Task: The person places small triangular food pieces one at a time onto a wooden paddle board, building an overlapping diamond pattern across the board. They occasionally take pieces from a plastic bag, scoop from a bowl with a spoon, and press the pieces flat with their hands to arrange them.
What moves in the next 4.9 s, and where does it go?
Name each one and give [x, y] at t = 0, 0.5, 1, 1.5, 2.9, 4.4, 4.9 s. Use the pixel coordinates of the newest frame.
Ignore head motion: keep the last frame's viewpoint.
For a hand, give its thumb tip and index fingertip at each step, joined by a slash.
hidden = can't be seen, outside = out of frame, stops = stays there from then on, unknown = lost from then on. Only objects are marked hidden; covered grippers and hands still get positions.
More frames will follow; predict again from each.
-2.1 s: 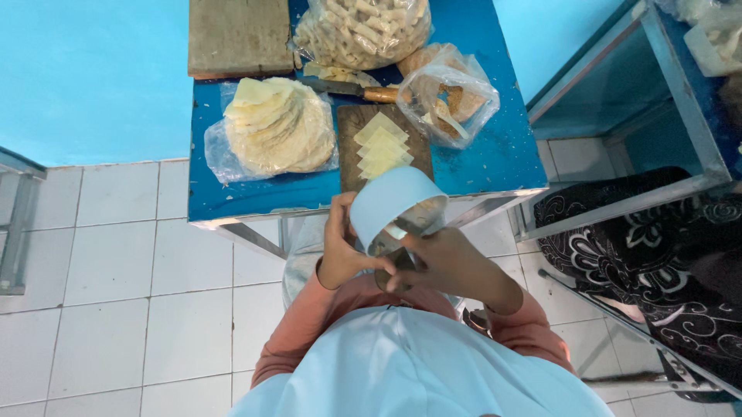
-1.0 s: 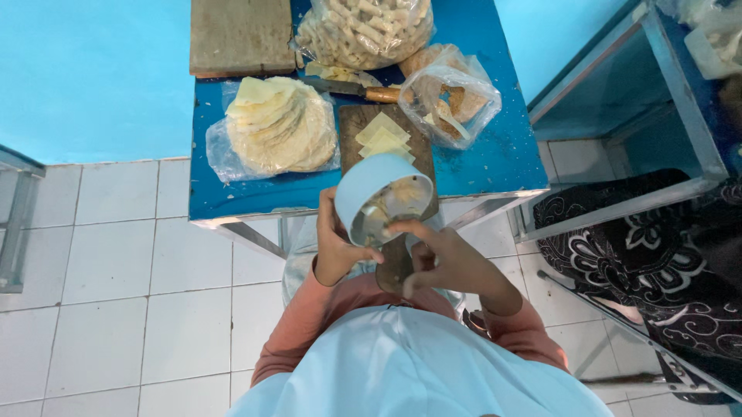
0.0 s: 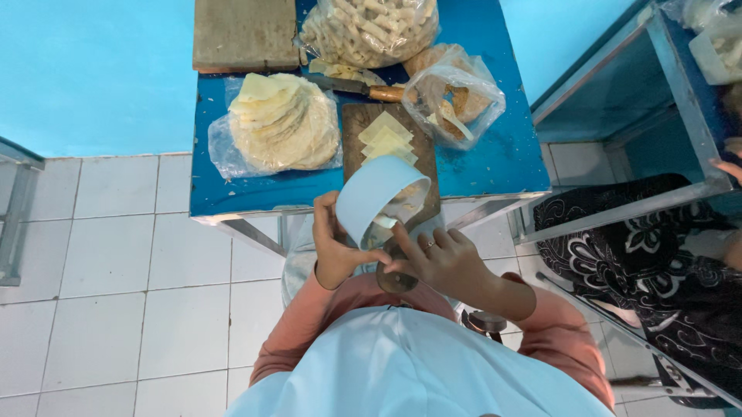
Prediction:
light blue plastic bowl: [381, 203] [380, 206] [375, 199] [366, 196] [356, 191] [365, 189] [362, 191]
left hand: [388, 262]/[346, 196] [384, 268]/[342, 199] [382, 259]/[340, 193] [380, 255]/[330, 194] [373, 249]/[322, 192] [371, 243]/[333, 184] [371, 244]/[327, 188]
right hand: [388, 268]/[397, 222] [397, 279]/[388, 222] [433, 260]/[388, 217] [387, 285]/[394, 221] [449, 225]/[394, 221] [450, 228]/[390, 229] [390, 276]/[395, 217]

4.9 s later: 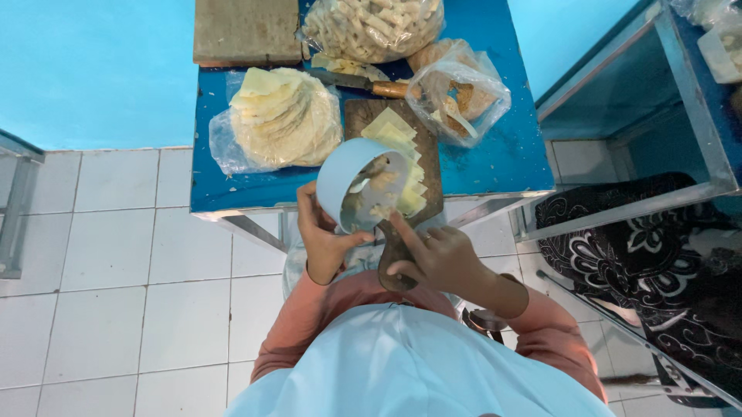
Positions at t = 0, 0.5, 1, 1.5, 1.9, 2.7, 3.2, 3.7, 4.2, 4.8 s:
light blue plastic bowl: [363, 186] [373, 198] [370, 197] [367, 194] [364, 194] [370, 195] [415, 173] [493, 149] [499, 151] [499, 151]
left hand: [372, 239]/[328, 183] [392, 251]/[333, 197] [390, 258]/[332, 199] [387, 253]/[329, 193] [383, 257]/[326, 196] [387, 257]/[331, 195] [397, 203]/[384, 169] [375, 179]/[368, 159] [393, 232]/[393, 208] [395, 237]/[396, 210]
right hand: [391, 272]/[397, 213] [404, 252]/[387, 230] [396, 270]/[393, 219] [445, 210]/[387, 226] [440, 236]/[389, 212] [409, 243]/[395, 208] [430, 232]/[490, 148] [466, 173]/[546, 125] [450, 207]/[433, 169] [405, 221]/[406, 184]

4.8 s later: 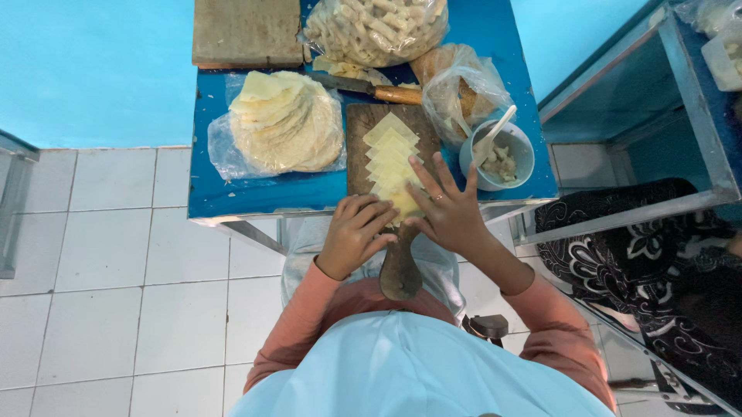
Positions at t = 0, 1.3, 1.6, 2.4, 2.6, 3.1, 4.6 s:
left hand: [395, 239]/[396, 211] [401, 241]/[398, 211] [397, 202]/[388, 171] [398, 192]/[390, 170] stops
right hand: [405, 222]/[406, 186] [405, 185]/[396, 161] [406, 176]/[396, 156] [399, 154]/[401, 132] [400, 153]/[407, 128] [400, 154]/[405, 123] [410, 148]/[410, 133]

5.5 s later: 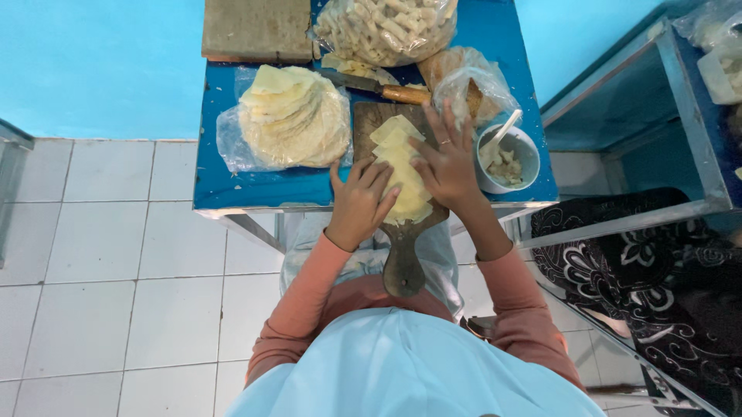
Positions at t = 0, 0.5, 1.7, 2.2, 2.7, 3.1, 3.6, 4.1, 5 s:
light blue plastic bowl: [507, 160] [507, 160] [507, 160] [517, 154] [538, 161] stops
white plastic filling spoon: hidden hidden hidden [468, 127] [475, 125] [481, 123] [488, 120] [491, 117] [485, 117]
left hand: [397, 190]/[391, 169] [396, 189]/[391, 169] [394, 187]/[389, 167] [389, 186]/[391, 162] [390, 190]/[391, 160] [385, 199]/[385, 167] [382, 205]/[380, 172] [380, 211]/[373, 180] [387, 223]/[377, 204]
right hand: [412, 161]/[409, 147] [413, 165]/[409, 150] [430, 168]/[434, 147] [478, 167]/[557, 119] [470, 127]/[481, 86] [497, 112]/[510, 72] [497, 120]/[514, 93] [517, 115]/[538, 89] [513, 114]/[528, 90]

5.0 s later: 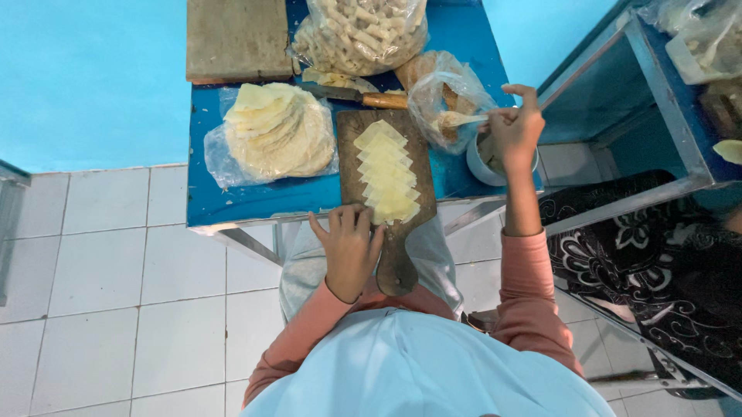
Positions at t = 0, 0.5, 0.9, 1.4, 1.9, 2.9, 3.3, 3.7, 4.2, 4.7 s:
white plastic filling spoon: [467, 118] [454, 159] [407, 201] [401, 206] [450, 130] stops
left hand: [382, 229]/[370, 212] [380, 224]/[374, 207] [366, 219]/[363, 200] [367, 213]/[362, 198] [380, 220]/[380, 214] [384, 219]/[384, 207] [385, 224]/[387, 215] [385, 233]/[386, 216] [381, 219]/[384, 211] [380, 215]/[381, 210]
right hand: [495, 113]/[507, 89] [490, 156]/[506, 132] [435, 201]/[448, 182] [439, 209]/[452, 199] [461, 154]/[474, 126] [397, 218]/[412, 188] [402, 228]/[407, 194] [400, 216]/[407, 189] [396, 212]/[393, 180] [395, 219]/[391, 193]

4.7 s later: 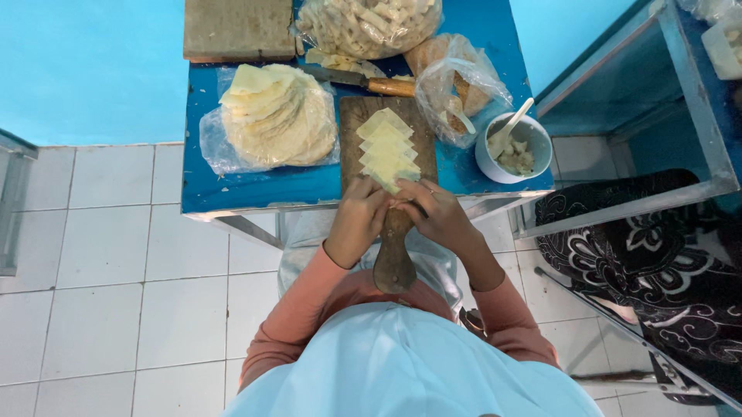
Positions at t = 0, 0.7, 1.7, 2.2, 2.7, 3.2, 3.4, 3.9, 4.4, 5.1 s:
white plastic filling spoon: [464, 118] [464, 118] [464, 118] [464, 118] [464, 118] [461, 113] [467, 94] [476, 104] [467, 133] [404, 190]
small pale yellow pastry wrapper: [394, 200] [395, 201] [395, 156] [417, 162] hidden hidden hidden hidden hidden hidden
left hand: [388, 203]/[389, 198] [388, 198]/[389, 194] [384, 178]/[379, 155] [399, 176]/[376, 140] [380, 178]/[363, 151] [383, 191]/[365, 176] [381, 192]/[371, 184] [384, 189]/[377, 175] [380, 188]/[377, 171] [374, 188]/[367, 170]
right hand: [403, 207]/[401, 181] [400, 194]/[397, 166] [409, 164]/[427, 127] [421, 159]/[426, 106] outside [468, 119]/[477, 84] [476, 94]/[477, 69] [505, 93]/[517, 68] [505, 128]/[521, 100] [438, 213]/[438, 212]

